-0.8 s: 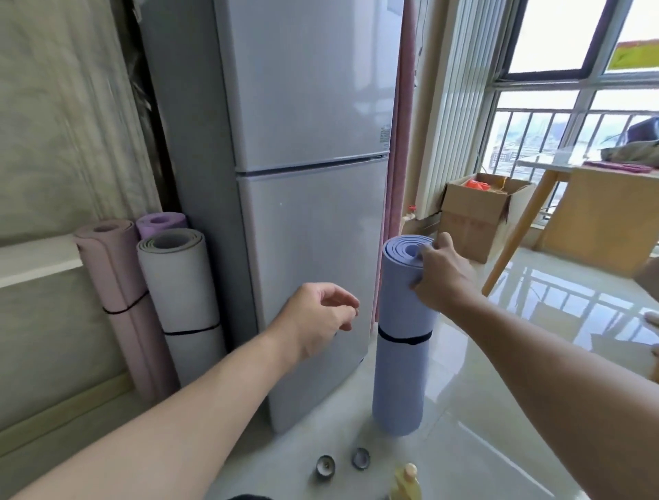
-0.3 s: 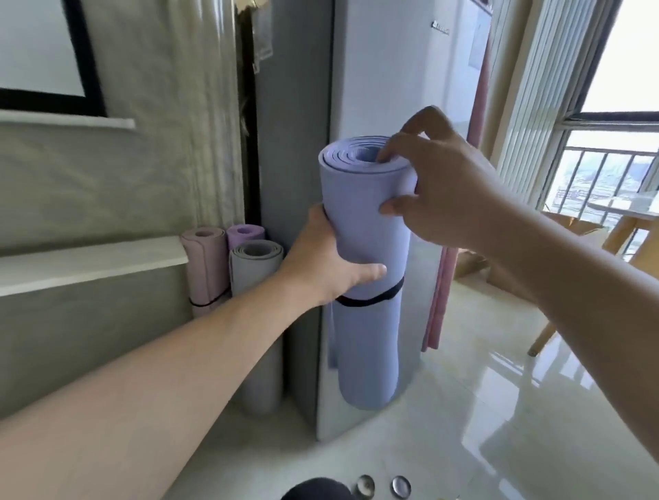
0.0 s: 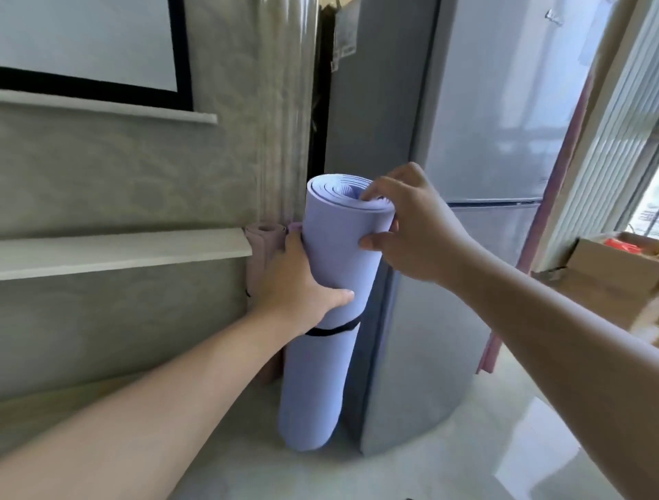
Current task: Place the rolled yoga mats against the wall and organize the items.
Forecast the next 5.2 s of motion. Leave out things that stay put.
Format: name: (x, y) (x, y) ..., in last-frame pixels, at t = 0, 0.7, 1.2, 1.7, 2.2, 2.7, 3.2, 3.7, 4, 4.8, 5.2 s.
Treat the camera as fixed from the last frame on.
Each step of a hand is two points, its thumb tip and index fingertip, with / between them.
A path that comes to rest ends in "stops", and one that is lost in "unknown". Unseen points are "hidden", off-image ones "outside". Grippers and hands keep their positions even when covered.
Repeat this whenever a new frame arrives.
rolled blue yoga mat: (329, 320) (271, 312) (271, 317) (263, 322) stops
small round candle tin: outside outside hidden hidden hidden (398, 499) (369, 470) (371, 457) (377, 453) (386, 474) (422, 485)
round patterned tin lid: outside outside outside outside outside outside outside (425, 499) (390, 442) (384, 467) (420, 486)
left hand: (360, 294)/(314, 242) (275, 292)/(267, 272) (270, 303)/(263, 289) (278, 325)/(278, 323) (363, 422)/(369, 429) (361, 462)/(367, 477) (366, 459)/(377, 468) (362, 437)/(377, 458) (373, 427)/(393, 454) (390, 468)/(390, 451) (420, 477)/(430, 480)
right hand: (362, 242)/(363, 202) (284, 254)/(282, 237) (281, 261)/(282, 243) (310, 286)/(299, 258) (416, 472)/(402, 458) outside/(398, 491) (415, 494)/(423, 483) outside/(422, 494) (388, 458)/(396, 445) (396, 460)/(391, 462) outside/(470, 496)

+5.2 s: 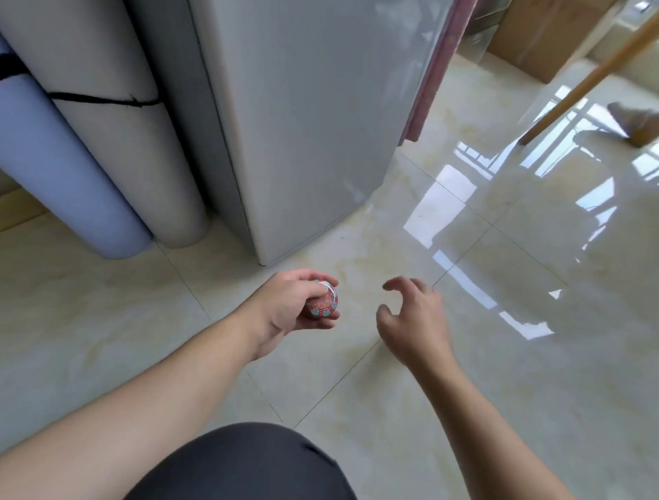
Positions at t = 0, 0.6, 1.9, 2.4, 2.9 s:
small round candle tin: (320, 304) (232, 283) hidden hidden outside
round patterned tin lid: (321, 300) (231, 279) hidden hidden hidden
bottle of yellow liquid: (389, 319) (324, 288) hidden hidden hidden
left hand: (320, 291)/(333, 290) (284, 306)/(273, 281) unknown
right hand: (385, 306)/(384, 287) (337, 279)/(337, 243) unknown

